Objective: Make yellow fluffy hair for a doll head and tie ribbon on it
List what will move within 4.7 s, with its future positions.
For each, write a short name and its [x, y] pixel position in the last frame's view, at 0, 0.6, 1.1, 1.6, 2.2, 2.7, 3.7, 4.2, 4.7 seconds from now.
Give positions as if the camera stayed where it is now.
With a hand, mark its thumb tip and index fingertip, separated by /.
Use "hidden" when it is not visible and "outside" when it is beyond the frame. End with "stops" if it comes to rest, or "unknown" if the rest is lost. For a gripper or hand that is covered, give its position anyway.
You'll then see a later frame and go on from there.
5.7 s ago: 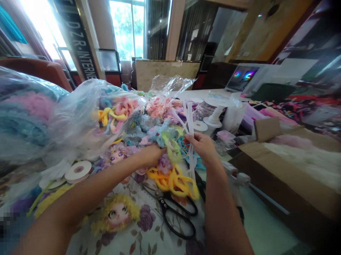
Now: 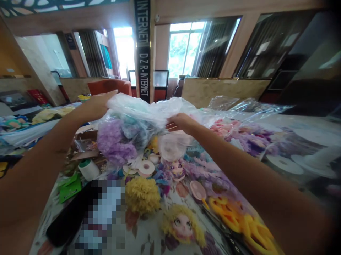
large clear plastic bag of fluffy yarn: [128, 129] [133, 137] [126, 144] [137, 116] [125, 140] [124, 137] [126, 130] [135, 119] [131, 134]
right hand: [168, 120]/[166, 122] [158, 151]/[156, 156] [134, 147]/[124, 137] [160, 108]/[154, 93] [148, 117]/[143, 103] [140, 126]/[137, 104] [140, 103]/[140, 104] [161, 87]/[156, 85] [135, 142]/[121, 131]

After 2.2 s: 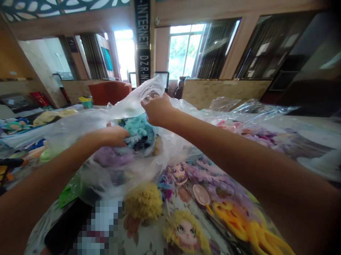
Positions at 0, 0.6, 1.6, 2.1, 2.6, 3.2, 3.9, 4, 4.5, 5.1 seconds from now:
large clear plastic bag of fluffy yarn: [125, 142] [124, 138] [126, 132] [136, 121] [132, 136] [135, 139] [141, 131] [142, 129] [140, 143] [145, 138]
left hand: [124, 144]/[127, 142] [95, 111]/[96, 104] [110, 129]/[116, 121] [117, 168]/[120, 171] [111, 95]/[108, 79] [110, 103]/[119, 88] [113, 110]/[125, 100] [114, 112]/[127, 101] [110, 107]/[122, 97] [106, 108]/[117, 97]
right hand: [149, 119]/[143, 104] [141, 127]/[137, 106] [141, 104]/[140, 105] [162, 88]/[157, 85] [136, 144]/[122, 133] [128, 130]/[126, 120] unknown

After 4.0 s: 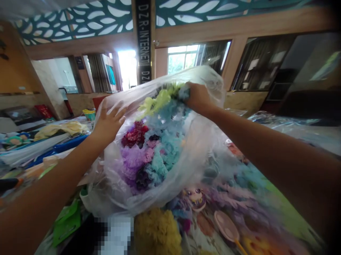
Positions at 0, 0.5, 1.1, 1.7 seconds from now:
large clear plastic bag of fluffy yarn: [151, 145] [149, 161] [154, 155] [159, 162]
left hand: [122, 127]/[135, 116] [118, 122]/[131, 111] [113, 124]/[125, 112] [133, 128]/[150, 121]
right hand: [183, 97]/[180, 94] [122, 136]/[117, 118] [147, 131]/[147, 130] [168, 163]/[152, 156]

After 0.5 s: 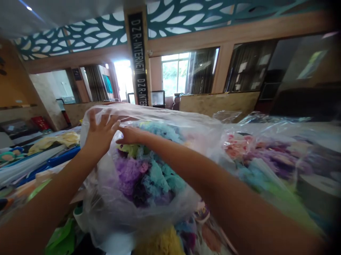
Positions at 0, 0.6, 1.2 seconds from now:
large clear plastic bag of fluffy yarn: [147, 170] [152, 163] [156, 172]
left hand: [113, 132]/[126, 120] [108, 133]/[119, 121] [128, 137]/[145, 129]
right hand: [118, 146]/[113, 127] [144, 138]/[143, 138] [166, 172]/[150, 166]

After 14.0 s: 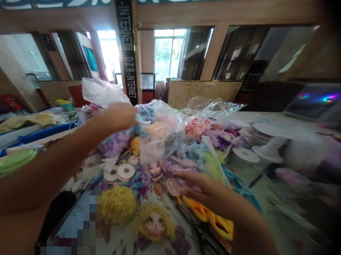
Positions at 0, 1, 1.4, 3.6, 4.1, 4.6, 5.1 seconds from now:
large clear plastic bag of fluffy yarn: [109, 117] [103, 113] [99, 125] stops
small plastic bag of pink and yellow chenille stems: [161, 131] [151, 119] [159, 129] hidden [150, 125] [153, 125] [149, 124]
left hand: [137, 118]/[134, 116] [123, 92]/[116, 92] [154, 150]/[168, 126] unknown
right hand: [181, 189]/[173, 176] [182, 184]/[175, 176] [181, 184]/[172, 177] [202, 178]/[196, 170] [207, 176]/[203, 169] [207, 175]/[204, 169] [201, 175]/[197, 172]

